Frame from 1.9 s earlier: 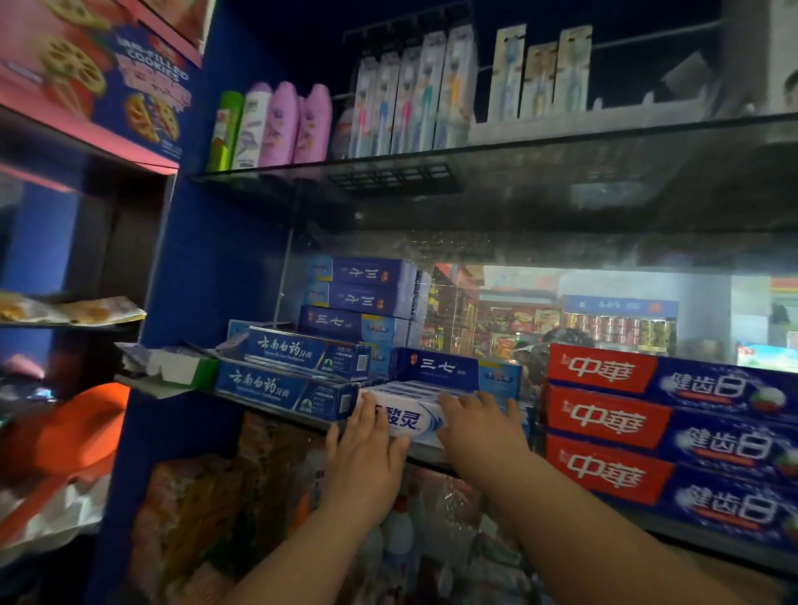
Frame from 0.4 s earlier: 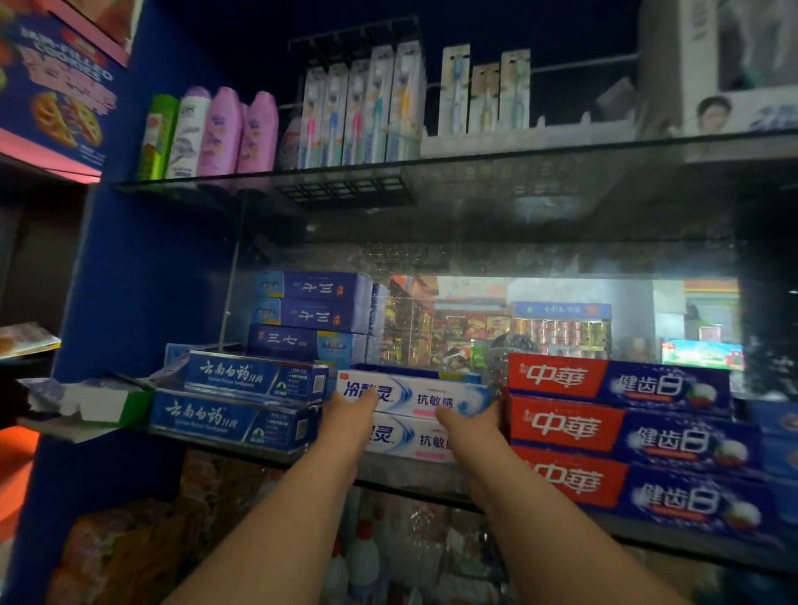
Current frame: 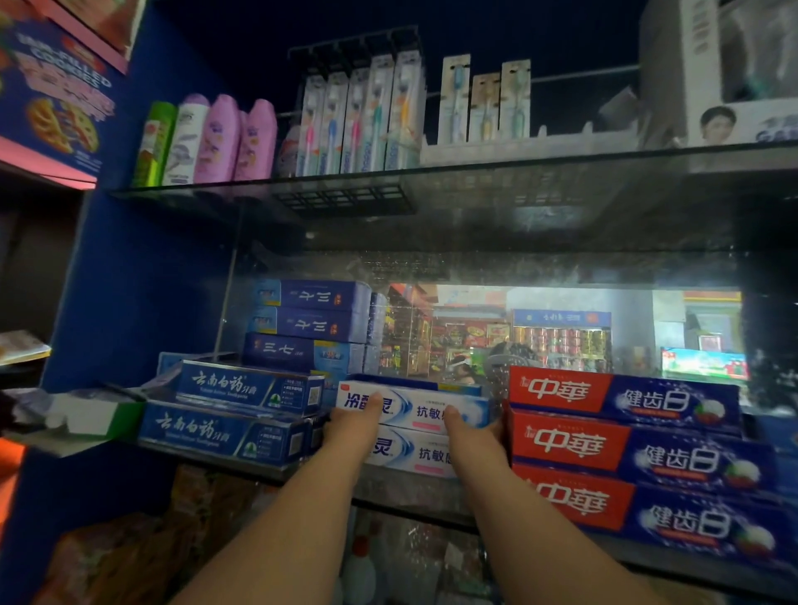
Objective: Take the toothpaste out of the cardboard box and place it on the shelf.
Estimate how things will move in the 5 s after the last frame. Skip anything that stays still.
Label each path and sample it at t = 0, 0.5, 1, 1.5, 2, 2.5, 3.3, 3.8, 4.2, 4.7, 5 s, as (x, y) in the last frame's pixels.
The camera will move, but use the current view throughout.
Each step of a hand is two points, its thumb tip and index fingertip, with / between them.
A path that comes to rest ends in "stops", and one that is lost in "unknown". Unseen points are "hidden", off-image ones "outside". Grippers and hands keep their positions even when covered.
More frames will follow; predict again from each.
white and blue toothpaste box: (411, 452) (411, 452) (411, 452) (411, 451) (406, 461) stops
left hand: (381, 387)/(352, 412) (378, 408)/(342, 412) (373, 405)/(327, 392) (377, 402)/(356, 410) (352, 420)/(323, 411) (370, 441)/(341, 411) (394, 458)/(366, 414) (395, 459)/(366, 414) (361, 466)/(320, 411) (217, 449)/(194, 433) (217, 435)/(189, 428)
right hand: (450, 409)/(494, 420) (443, 412)/(497, 420) (443, 414)/(492, 419) (424, 408)/(491, 411) (435, 419)/(490, 426) (444, 436)/(486, 427) (417, 400)/(408, 387) (420, 400)/(414, 387) (374, 415)/(367, 370) (246, 507)/(264, 437) (249, 512)/(263, 441)

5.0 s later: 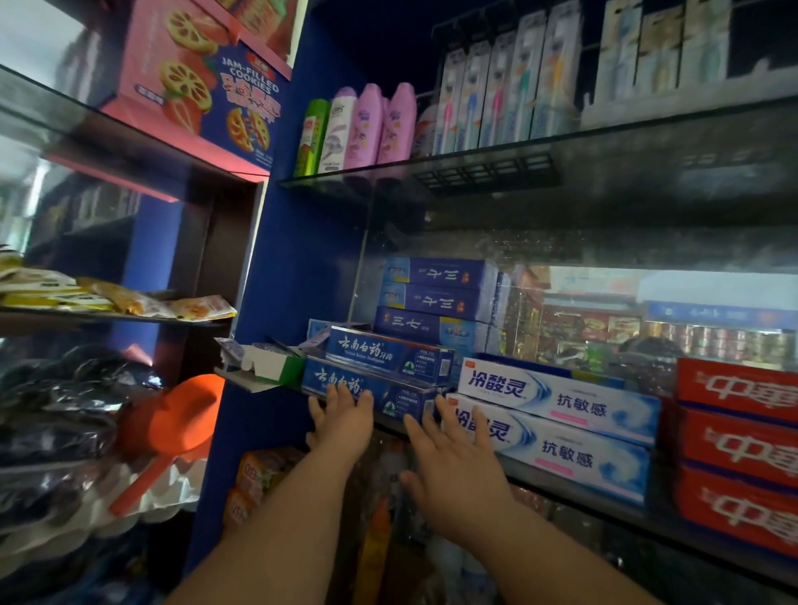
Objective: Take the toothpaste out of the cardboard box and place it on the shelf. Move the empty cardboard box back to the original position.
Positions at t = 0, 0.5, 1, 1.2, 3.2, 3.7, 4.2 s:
left hand: (362, 392)/(338, 383) (404, 380)/(382, 354) (543, 454)/(515, 410) (542, 458)/(512, 409) unknown
right hand: (396, 461)/(405, 402) (433, 441)/(439, 384) (566, 514)/(589, 465) (567, 527)/(591, 484) outside outside unknown

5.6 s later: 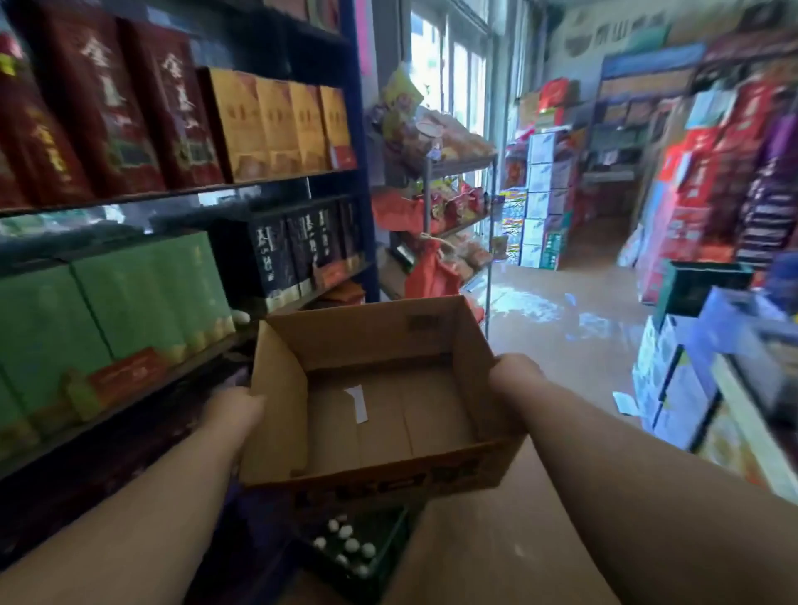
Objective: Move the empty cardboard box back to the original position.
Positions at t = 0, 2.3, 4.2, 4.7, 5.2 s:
open brown cardboard box: (380, 402) (568, 206) (537, 234) (537, 256) (538, 257)
left hand: (258, 397)/(252, 403) (536, 201)/(535, 203) unknown
right hand: (494, 370)/(495, 369) (606, 199)/(610, 200) (558, 230)/(559, 232) (556, 256)/(557, 258) (551, 259)/(557, 259)

